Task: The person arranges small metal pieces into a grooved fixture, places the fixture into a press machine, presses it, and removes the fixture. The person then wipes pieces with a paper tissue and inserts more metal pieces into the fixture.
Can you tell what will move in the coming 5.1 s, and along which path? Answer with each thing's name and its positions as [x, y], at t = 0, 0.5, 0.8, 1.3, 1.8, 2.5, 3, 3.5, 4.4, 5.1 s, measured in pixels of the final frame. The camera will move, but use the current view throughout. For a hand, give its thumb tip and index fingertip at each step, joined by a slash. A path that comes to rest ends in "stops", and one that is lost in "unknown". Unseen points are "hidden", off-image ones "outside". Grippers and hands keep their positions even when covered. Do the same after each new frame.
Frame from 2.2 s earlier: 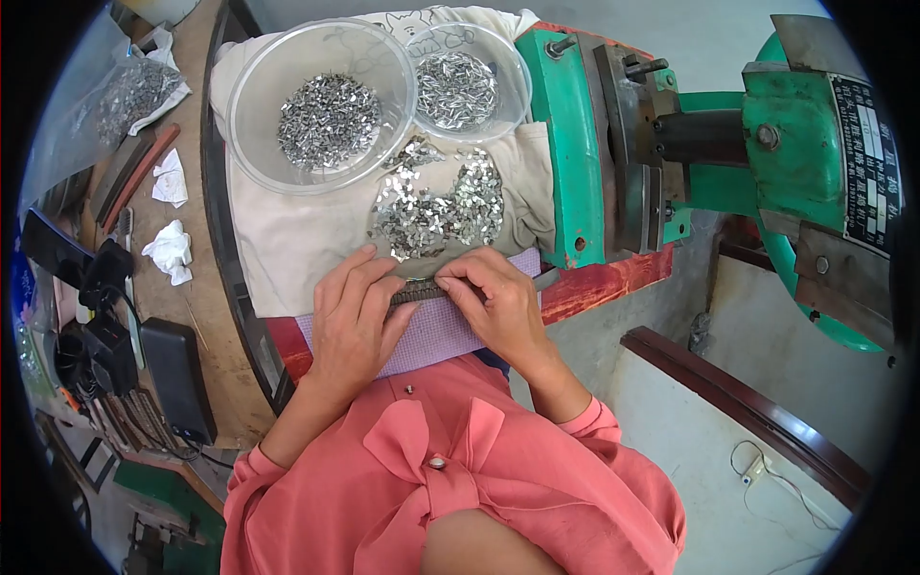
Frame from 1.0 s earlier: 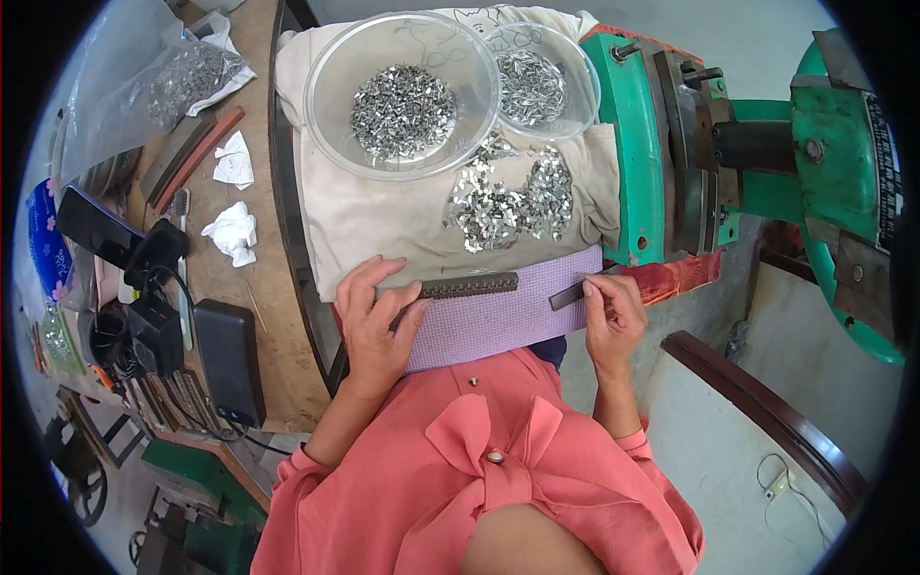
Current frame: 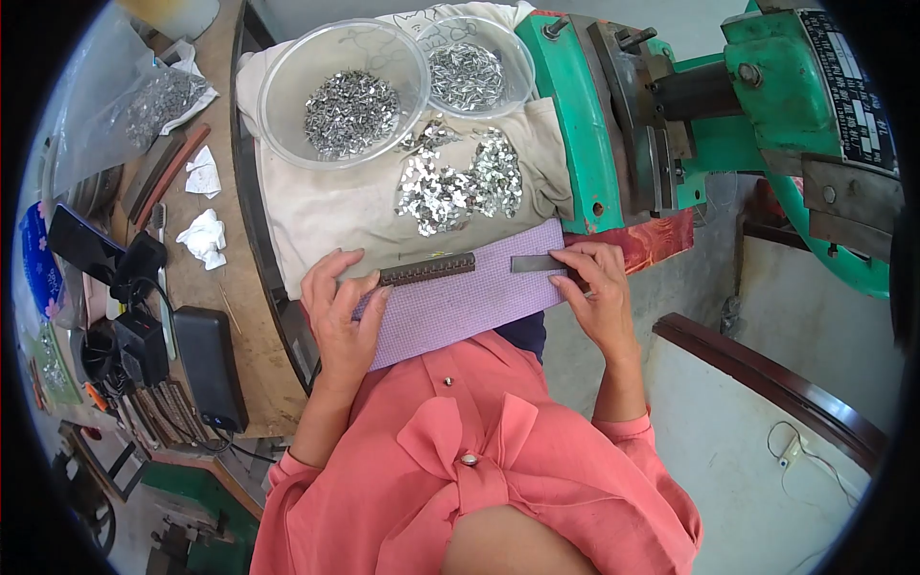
grooved metal fixture bar: [427, 269] [427, 267] [426, 267] [426, 268] [414, 270] [421, 273] [428, 274] [540, 265] hidden [670, 181]
flat metal cover strip: [542, 263] [546, 257] [531, 258] [499, 256] [458, 262] [416, 267] [426, 268] [547, 258] hidden [672, 171]
left hand: [380, 295]/[371, 283] [378, 295]/[369, 282] [378, 296]/[370, 282] [382, 295]/[372, 280] [382, 294]/[369, 281] [378, 286]/[367, 287] [378, 300]/[368, 277] [476, 274]/[488, 246] [662, 222]/[662, 212] [638, 215]/[668, 189]
right hand: [557, 281]/[556, 254] [561, 277]/[566, 257] [546, 277]/[552, 257] [518, 276]/[524, 253] [487, 277]/[487, 252] [455, 283]/[443, 257] [467, 281]/[470, 256] [559, 281]/[574, 260] [654, 256]/[676, 251] [665, 177]/[667, 165]

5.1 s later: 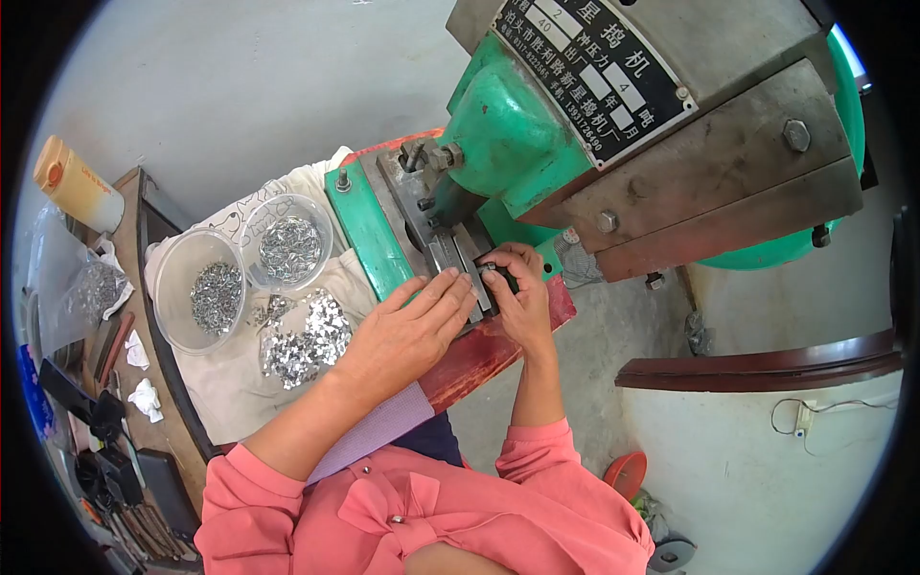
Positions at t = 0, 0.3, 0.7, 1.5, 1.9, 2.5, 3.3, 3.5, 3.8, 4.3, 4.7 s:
grooved metal fixture bar: [469, 283] [465, 277] [460, 277] [457, 265] [451, 240] [450, 237] [449, 238] [449, 238] [450, 237] [458, 273] [463, 280]
flat metal cover strip: [466, 273] [462, 267] [460, 273] [455, 260] [450, 235] [449, 234] [448, 236] [448, 235] [450, 234] [459, 270] [464, 277]
green press handwheel: [791, 241] [791, 241] hidden hidden hidden hidden hidden hidden [775, 263] [790, 257] [783, 252]
sliding steel die block: [460, 270] [458, 266] [458, 277] [457, 266] [453, 245] [451, 242] [450, 243] [451, 243] [453, 242] [458, 275] [461, 282]
left hand: [441, 330]/[465, 293] [443, 330]/[467, 292] [442, 334]/[431, 256] [446, 304]/[419, 228] [442, 272]/[415, 197] [442, 267]/[413, 193] [444, 267]/[413, 191] [444, 265]/[415, 189] [449, 261]/[418, 189] [452, 314]/[425, 236] [449, 323]/[428, 245]
right hand: [482, 274]/[483, 261] [481, 270]/[480, 267] [580, 277]/[602, 260] [819, 209]/[823, 199] [818, 193]/[820, 189] [792, 229]/[797, 219] [807, 222]/[815, 215] [795, 232]/[803, 221] [818, 209]/[822, 199] [831, 187]/[828, 185] [796, 217]/[791, 218]

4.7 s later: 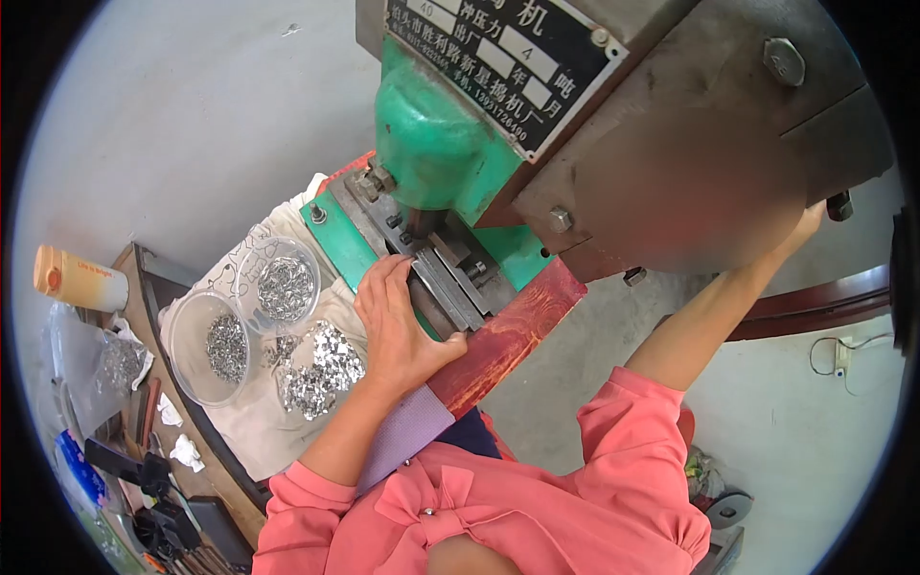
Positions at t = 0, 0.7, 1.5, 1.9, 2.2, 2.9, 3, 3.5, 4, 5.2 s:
grooved metal fixture bar: [451, 287] [450, 287] [456, 293] [507, 352] [422, 421] [347, 439] [346, 440] [352, 435] [334, 452] [281, 414]
flat metal cover strip: [451, 285] [450, 284] [455, 290] [508, 350] [420, 419] [339, 439] [340, 442] [404, 396] [413, 395] [413, 395]
green press handwheel: [781, 210] [745, 220] stops
left hand: [448, 332]/[407, 261] [458, 339]/[411, 247] [421, 341]/[388, 292] [427, 399]/[420, 368] [405, 436]/[387, 381] [345, 452]/[333, 428] [345, 454]/[333, 428] [347, 458]/[333, 429] [313, 447]/[335, 440] [257, 436]/[274, 423]
right hand: [802, 154]/[797, 155] [515, 257]/[510, 252] [458, 340]/[491, 332] [512, 386]/[529, 382] [449, 437]/[460, 428] [361, 444]/[346, 433] [367, 440]/[353, 429] [414, 416]/[407, 396] [352, 453]/[332, 442] [355, 438]/[337, 414]

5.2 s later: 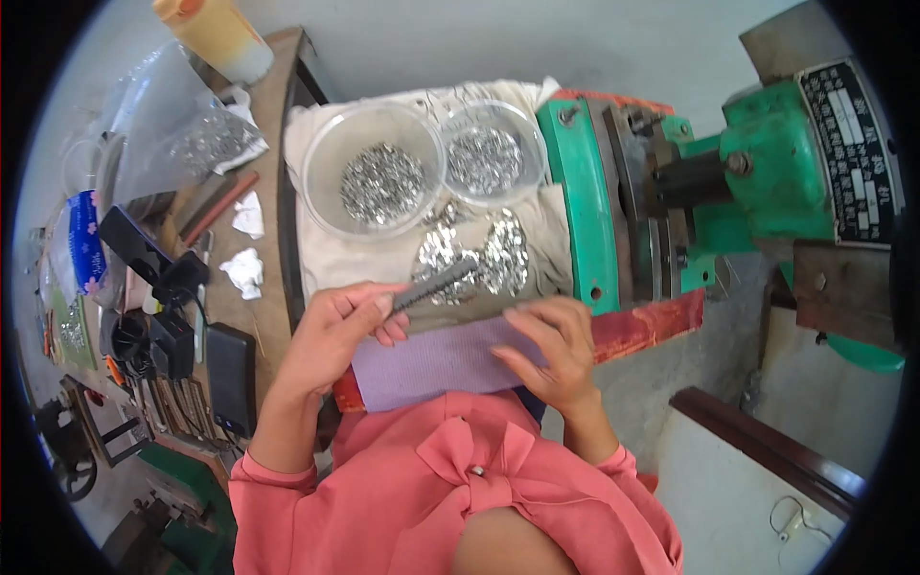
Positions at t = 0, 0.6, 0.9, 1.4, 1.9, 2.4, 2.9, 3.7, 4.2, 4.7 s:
grooved metal fixture bar: [428, 286] [465, 345] stops
crumpled white paper tissue: [243, 273] [243, 273] [248, 263] [367, 315] [397, 369] [444, 445] [512, 533] [478, 341] [475, 344] [472, 359]
left hand: [386, 297]/[406, 291] [312, 310]/[304, 294] [247, 283]/[233, 253] [344, 326]/[349, 275] outside outside [461, 514]/[461, 511] [446, 365]/[443, 346] [459, 373]/[457, 343] [462, 366]/[471, 330]
right hand: [496, 350]/[509, 319] [481, 359]/[478, 337] [480, 360]/[479, 338] [453, 367]/[460, 298] outside outside [553, 515]/[529, 510] [464, 374]/[485, 308] [481, 359]/[488, 331] [478, 401]/[495, 336]

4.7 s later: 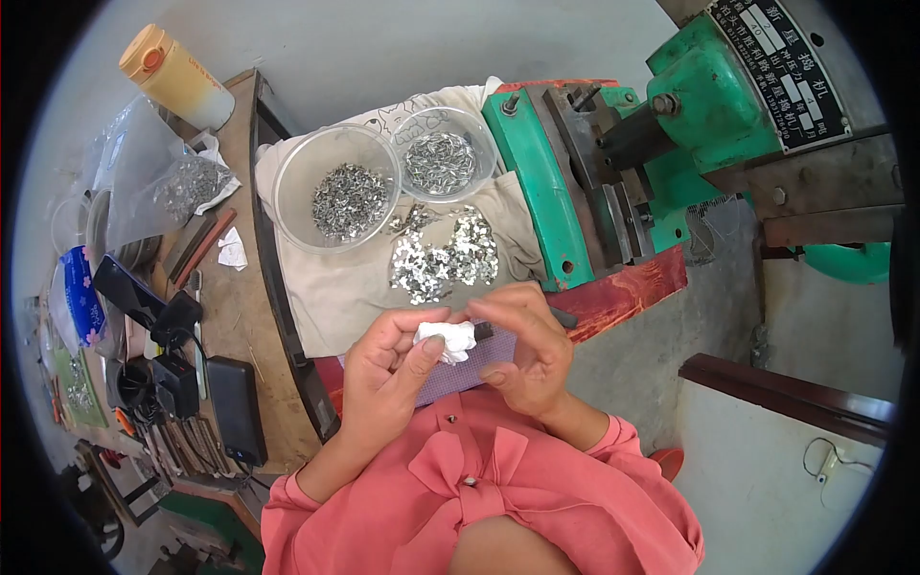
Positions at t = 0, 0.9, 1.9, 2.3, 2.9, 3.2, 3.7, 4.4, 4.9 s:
crumpled white paper tissue: [447, 341] hidden [516, 472] [519, 308] [631, 373] [683, 374] hidden hidden hidden
left hand: [438, 347]/[442, 314] outside [469, 468]/[479, 471] [487, 317]/[495, 301] [598, 401]/[633, 381] [606, 438]/[635, 416] [561, 419]/[561, 416] [545, 441]/[520, 447] [524, 460]/[510, 456]
right hand: [458, 378]/[464, 313] outside [519, 447]/[520, 442] [522, 351]/[539, 305] [618, 383]/[630, 368] [674, 376]/[687, 368] [693, 212]/[712, 212] [631, 382]/[626, 373] outside

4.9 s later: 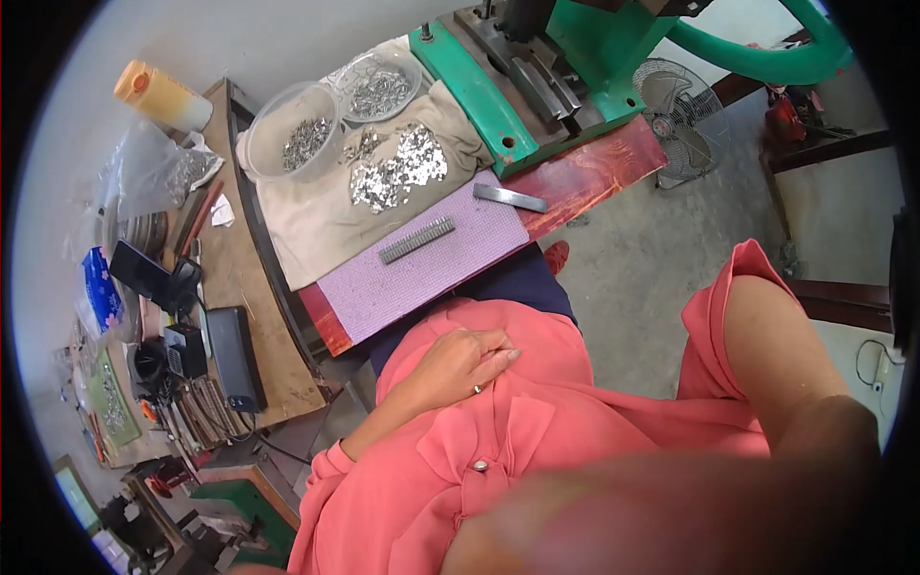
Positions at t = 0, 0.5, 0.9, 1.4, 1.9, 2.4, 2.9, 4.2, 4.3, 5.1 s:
left hand: [513, 357]/[501, 358] [500, 358]/[494, 353] [419, 330]/[440, 313] [349, 240]/[346, 225] [355, 243]/[350, 232] [351, 240]/[346, 231] [348, 207]/[342, 195] [54, 251]/[47, 209] [49, 262]/[40, 217] unknown
right hand: [523, 516]/[464, 535] [474, 467]/[420, 469] [562, 300]/[565, 303] [440, 253]/[432, 241] [398, 230]/[383, 217] [395, 228]/[389, 221] [395, 227]/[394, 217] outside outside unknown

